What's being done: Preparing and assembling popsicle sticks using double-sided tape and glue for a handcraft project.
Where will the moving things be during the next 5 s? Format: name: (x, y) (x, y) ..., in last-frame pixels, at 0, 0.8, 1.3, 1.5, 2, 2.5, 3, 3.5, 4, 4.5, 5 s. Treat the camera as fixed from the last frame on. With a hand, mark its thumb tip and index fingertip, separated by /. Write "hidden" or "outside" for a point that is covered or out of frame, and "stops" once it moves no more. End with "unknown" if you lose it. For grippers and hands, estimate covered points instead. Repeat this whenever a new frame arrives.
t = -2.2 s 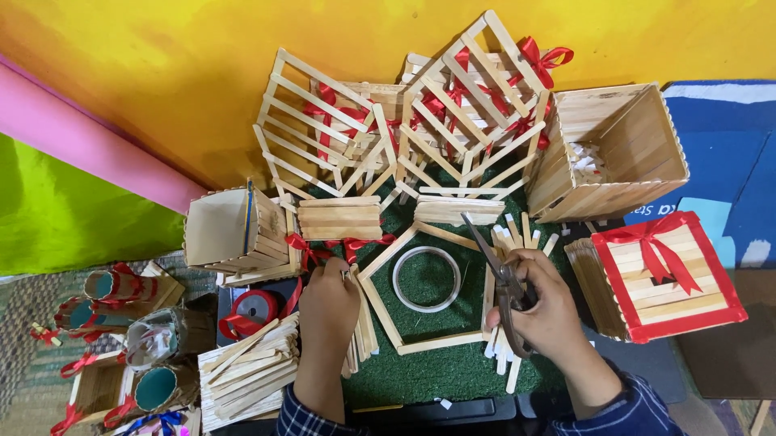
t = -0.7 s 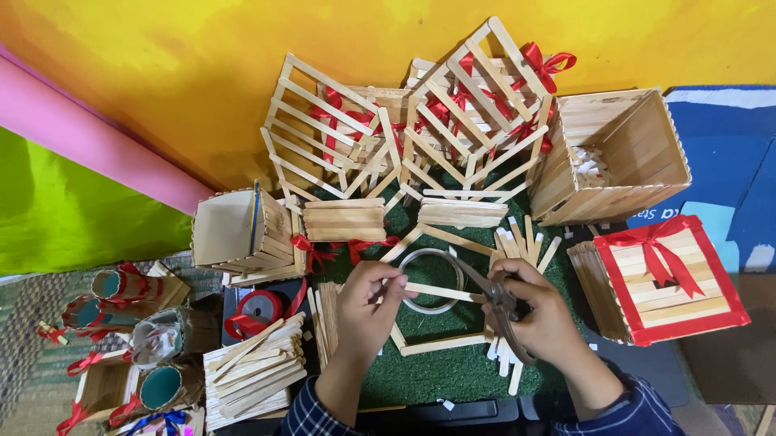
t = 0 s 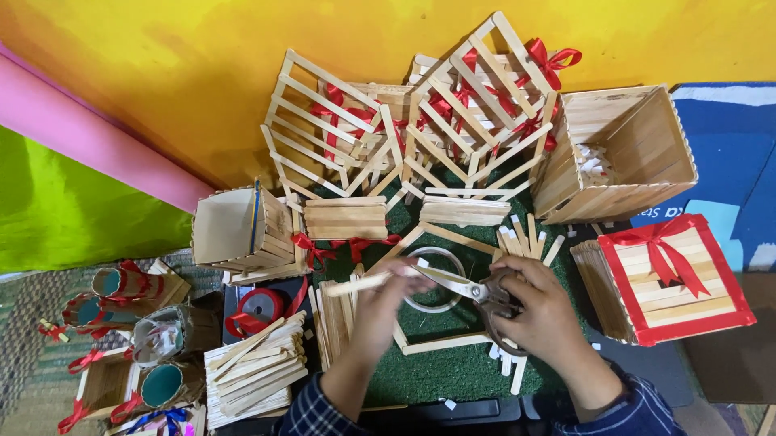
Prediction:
metal scissors with dark handles: (480, 293) (473, 298) (472, 303) (471, 304) (472, 305) (472, 304) (473, 305) (529, 298) (513, 297) (502, 305) (503, 303)
roll of white double-sided tape: (433, 280) (433, 280) (433, 280) (433, 280) (433, 280) (433, 280) (433, 280) (433, 280) (412, 249) (403, 249) (422, 261)
wooden popsicle stick: (361, 283) (357, 278) (356, 282) (356, 284) (358, 284) (364, 289) (365, 262) (446, 302) (354, 292) (342, 304) (345, 310)
left hand: (405, 274)/(421, 275) (389, 272)/(403, 273) (395, 278)/(404, 278) (406, 286)/(402, 283) (407, 286)/(397, 278) (409, 290)/(393, 281) (409, 282)/(396, 267) (439, 324)/(439, 326) (397, 293)/(400, 291) (386, 294)/(390, 295) (401, 302)/(403, 305)
right hand: (483, 310)/(489, 283) (487, 314)/(489, 289) (488, 318)/(485, 292) (486, 319)/(485, 294) (485, 327)/(485, 292) (492, 326)/(492, 293) (484, 318)/(496, 293) (511, 300)/(530, 292) (498, 318)/(503, 302) (496, 347)/(490, 310) (504, 349)/(492, 313)

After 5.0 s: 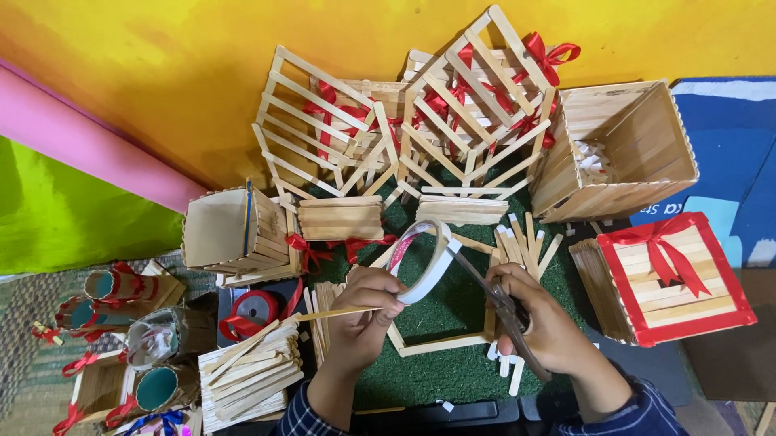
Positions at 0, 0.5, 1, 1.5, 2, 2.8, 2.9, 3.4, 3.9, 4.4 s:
metal scissors with dark handles: (502, 303) (506, 306) (521, 285) (509, 306) (564, 276) (471, 302) (471, 303) stops
wooden popsicle stick: (342, 312) (345, 308) (389, 279) (459, 324) (470, 295) (356, 273) (356, 275) (355, 276) stops
left hand: (399, 303)/(401, 307) (396, 300)/(400, 305) (409, 295)/(415, 295) (443, 341)/(431, 353) (426, 300)/(443, 275) (371, 269)/(397, 268) (371, 270)/(398, 273) (374, 273)/(400, 275) (393, 280)/(401, 276) (406, 290)/(400, 280)
right hand: (504, 350)/(491, 313) (502, 351)/(502, 315) (514, 324)/(506, 299) (486, 319)/(487, 304) (523, 290)/(522, 288) (480, 319)/(484, 294) (480, 319)/(484, 294) (482, 324)/(482, 297) stops

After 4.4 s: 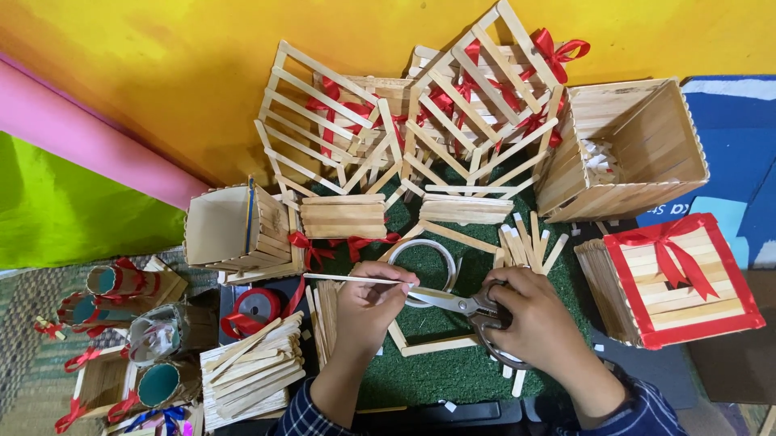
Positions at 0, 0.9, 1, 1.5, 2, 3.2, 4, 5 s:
metal scissors with dark handles: (473, 308) (549, 304) (552, 303) (545, 294) (533, 291) (502, 297) (497, 303) (519, 284)
roll of white double-sided tape: (421, 271) (421, 271) (421, 271) (421, 271) (420, 260) (408, 241) (415, 246) (430, 271)
wooden popsicle stick: (358, 280) (473, 305) (511, 335) hidden hidden hidden hidden hidden
left hand: (408, 288)/(402, 279) (485, 349)/(484, 324) (506, 360)/(508, 332) (443, 319)/(441, 287) (405, 304)/(415, 282) (384, 279)/(396, 271) (395, 283)/(403, 278) (350, 274)/(354, 263)
right hand: (480, 327)/(483, 298) (526, 296)/(539, 288) (528, 292)/(539, 285) (522, 292)/(536, 283) (512, 293)/(526, 278) (482, 350)/(492, 285) (482, 350)/(499, 315) (489, 321)/(527, 296)

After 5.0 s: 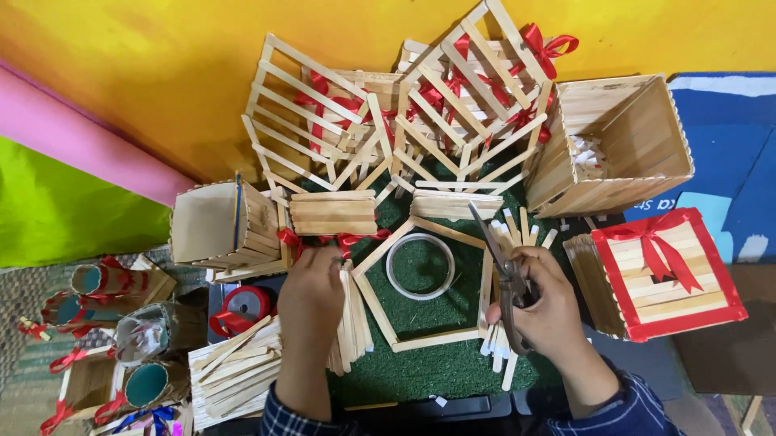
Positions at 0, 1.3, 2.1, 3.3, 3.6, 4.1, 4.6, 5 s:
metal scissors with dark handles: (507, 276) (502, 277) (494, 295) (463, 294) (463, 295) (462, 297) (462, 302) (458, 303)
wooden popsicle stick: hidden hidden (432, 285) (343, 266) (341, 266) (342, 270) (342, 273) (319, 290)
left hand: (339, 268)/(344, 258) (336, 283)/(340, 279) (409, 284)/(396, 254) (362, 264)/(371, 264) (360, 264)/(369, 263) (387, 277)/(372, 269) (386, 284)/(366, 271) (373, 279)/(357, 269)
right hand: (478, 313)/(515, 288) (478, 320)/(504, 282) (475, 308)/(477, 303) (477, 312)/(479, 286) (477, 313)/(480, 286) (476, 316)/(479, 289) (460, 349)/(478, 290) (458, 341)/(478, 291)

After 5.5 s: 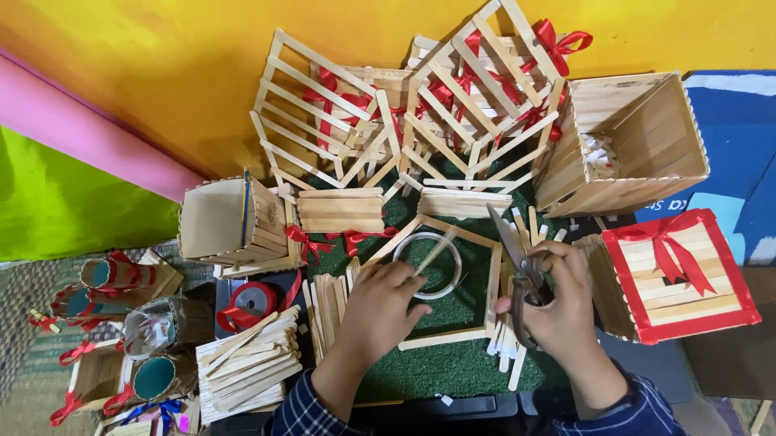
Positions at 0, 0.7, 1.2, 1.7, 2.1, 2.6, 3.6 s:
metal scissors with dark handles: (525, 274) (498, 291) (492, 294) (520, 284) (521, 274) (538, 283) (541, 282)
roll of white double-sided tape: (427, 265) (413, 242) (415, 241) (419, 244) (433, 277) stops
wooden popsicle stick: (432, 257) (377, 225) (383, 226) (391, 226) (444, 269) (462, 292) (459, 274)
left hand: (426, 305)/(424, 284) (391, 274)/(398, 269) (393, 276)/(401, 273) (399, 279)/(405, 274) (419, 309)/(439, 308) (425, 305)/(434, 283) (403, 292)/(403, 264)
right hand: (494, 308)/(525, 272) (480, 344)/(492, 288) (479, 347)/(496, 304) (499, 325)/(509, 291) (501, 292)/(505, 263) (509, 290)/(509, 286) (510, 290)/(509, 293)

